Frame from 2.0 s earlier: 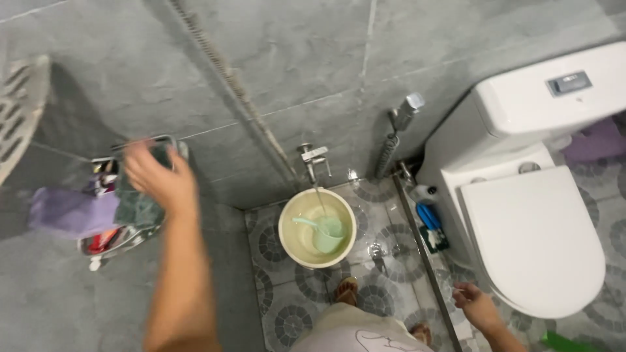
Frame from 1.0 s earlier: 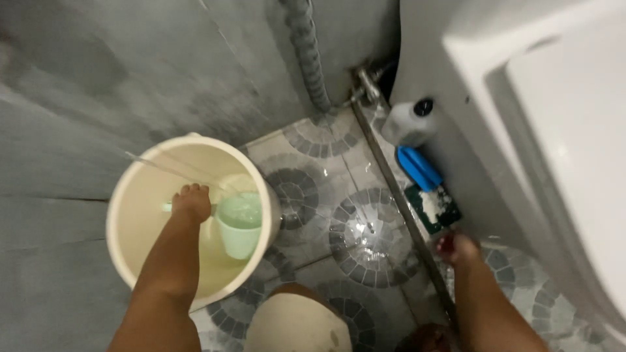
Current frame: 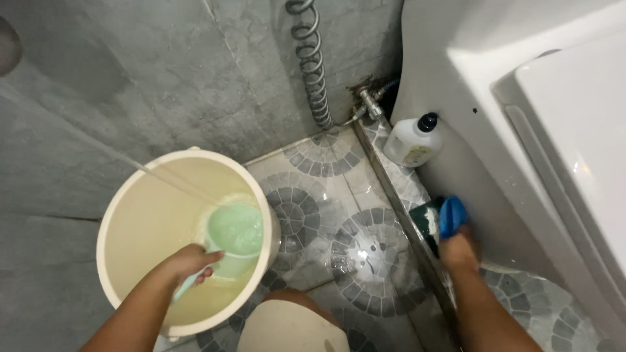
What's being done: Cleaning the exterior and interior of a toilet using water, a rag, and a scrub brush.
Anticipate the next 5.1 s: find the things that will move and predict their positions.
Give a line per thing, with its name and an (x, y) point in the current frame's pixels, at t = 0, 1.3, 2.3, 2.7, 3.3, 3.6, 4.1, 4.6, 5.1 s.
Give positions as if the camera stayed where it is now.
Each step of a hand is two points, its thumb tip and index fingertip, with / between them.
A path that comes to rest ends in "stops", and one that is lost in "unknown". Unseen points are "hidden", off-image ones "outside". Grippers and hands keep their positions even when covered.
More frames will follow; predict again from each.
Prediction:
mint green water dipper: (233, 239) (359, 182) (187, 236) (230, 240) (231, 245) (230, 239) (235, 234) (232, 243) (221, 242)
blue scrub brush: (451, 217) (415, 213) (418, 194) (456, 202) (431, 173) (425, 149) (438, 55) (444, 19) (424, 96)
left hand: (222, 256)/(213, 266) (335, 221)/(332, 214) (179, 273)/(182, 281) (216, 263)/(215, 273) (217, 256)/(195, 246) (231, 270)/(216, 274) (228, 264)/(218, 260) (228, 270)/(218, 265) (220, 267)/(211, 262)
right hand: (452, 236)/(464, 230) (415, 214)/(418, 215) (427, 190)/(425, 190) (445, 204)/(451, 206) (428, 179)/(437, 171) (421, 157)/(431, 150) (430, 85)/(435, 81) (445, 63)/(457, 60) (432, 118)/(442, 114)

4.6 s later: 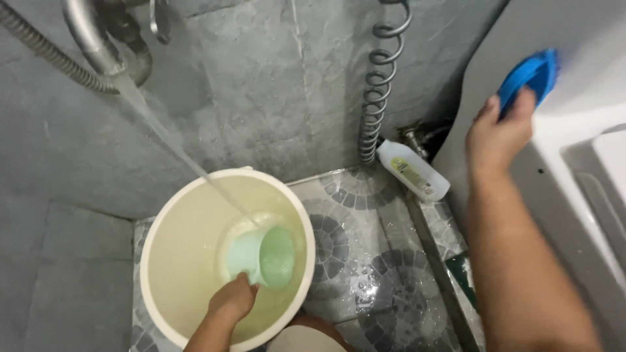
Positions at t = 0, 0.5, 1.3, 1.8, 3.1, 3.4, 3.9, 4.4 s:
blue scrub brush: (527, 82) (501, 146) (466, 171) (501, 201) (525, 268) (496, 222) (481, 210) (452, 236)
right hand: (493, 108)/(505, 106) (473, 157)/(484, 154) (459, 187)/(463, 177) (476, 212)/(486, 206) (502, 268)/(508, 259) (482, 231)/(491, 225) (467, 218)/(475, 215) (436, 232)/(451, 228)

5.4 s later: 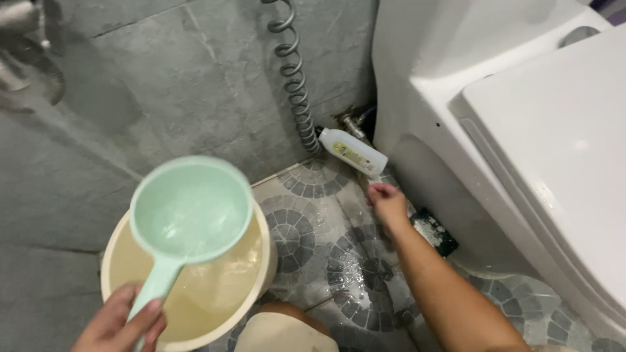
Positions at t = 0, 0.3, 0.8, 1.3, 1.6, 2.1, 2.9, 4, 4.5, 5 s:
mint green water dipper: (191, 212) (295, 139) (352, 151) (347, 178) (368, 164) (258, 190) (192, 264) (203, 267) (202, 229) (197, 79)
blue scrub brush: (378, 234) (369, 243) (369, 243) (369, 243) (369, 243) (369, 243) (370, 241) (383, 209) (379, 214) (379, 214)
left hand: (164, 298)/(164, 297) (291, 197)/(285, 179) (339, 176)/(337, 179) (356, 220)/(341, 209) (367, 207)/(354, 204) (202, 261)/(202, 254) (189, 295)/(176, 293) (212, 293)/(198, 298) unknown
right hand: (370, 188)/(369, 188) (369, 138)/(360, 138) (401, 170)/(401, 176) (398, 188)/(392, 184) (426, 178)/(423, 177) (349, 205)/(347, 213) (362, 269)/(364, 254) (385, 222)/(404, 211) (361, 329)/(360, 303) outside

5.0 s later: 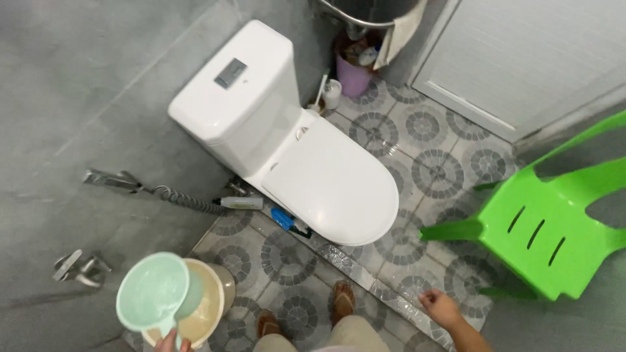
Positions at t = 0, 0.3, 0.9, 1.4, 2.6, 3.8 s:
mint green water dipper: (173, 246) (147, 202) (127, 94) (123, 89) (153, 111) (191, 55)
right hand: (414, 293)/(420, 291) (383, 207)/(384, 209) (208, 77)/(201, 83) (182, 67)/(189, 89) (193, 59)/(195, 34) (250, 75)/(238, 76)

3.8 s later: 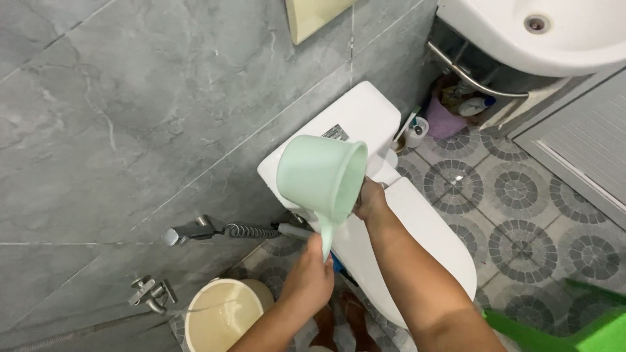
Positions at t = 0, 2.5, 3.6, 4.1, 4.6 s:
mint green water dipper: (321, 179) outside (211, 340) (229, 306) (282, 310)
white toilet lid and seat: (421, 240) (384, 177) (368, 179) stops
left hand: (330, 259)/(324, 242) outside (233, 347)/(221, 345) (238, 323)/(239, 329) outside
right hand: (358, 173)/(345, 169) (369, 179)/(374, 186) (382, 295)/(383, 290) (352, 304)/(349, 301) (301, 351)/(298, 346)

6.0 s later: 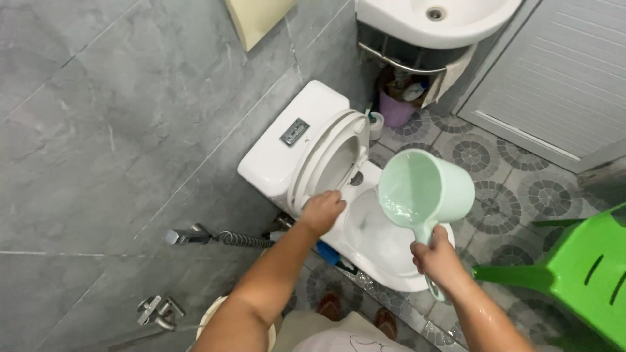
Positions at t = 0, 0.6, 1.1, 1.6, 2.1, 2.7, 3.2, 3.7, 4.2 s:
mint green water dipper: (424, 191) (428, 134) (439, 130) (440, 112) (501, 175) (433, 287) (286, 325) (233, 347) (247, 323)
white toilet lid and seat: (330, 159) (332, 152) (336, 155) (339, 154) (344, 153) (327, 155) stops
left hand: (333, 205)/(338, 201) (345, 161)/(348, 155) (318, 170)/(317, 148) (315, 167)/(313, 145) (318, 164)/(315, 143) (272, 351)/outside outside outside outside
right hand: (413, 246)/(421, 234) (409, 185)/(421, 175) (419, 182)/(432, 166) (427, 170)/(445, 148) (500, 245)/(511, 226) (449, 317)/(451, 320) (307, 349)/(311, 331) (259, 351)/(261, 344) (271, 337)/(269, 325)

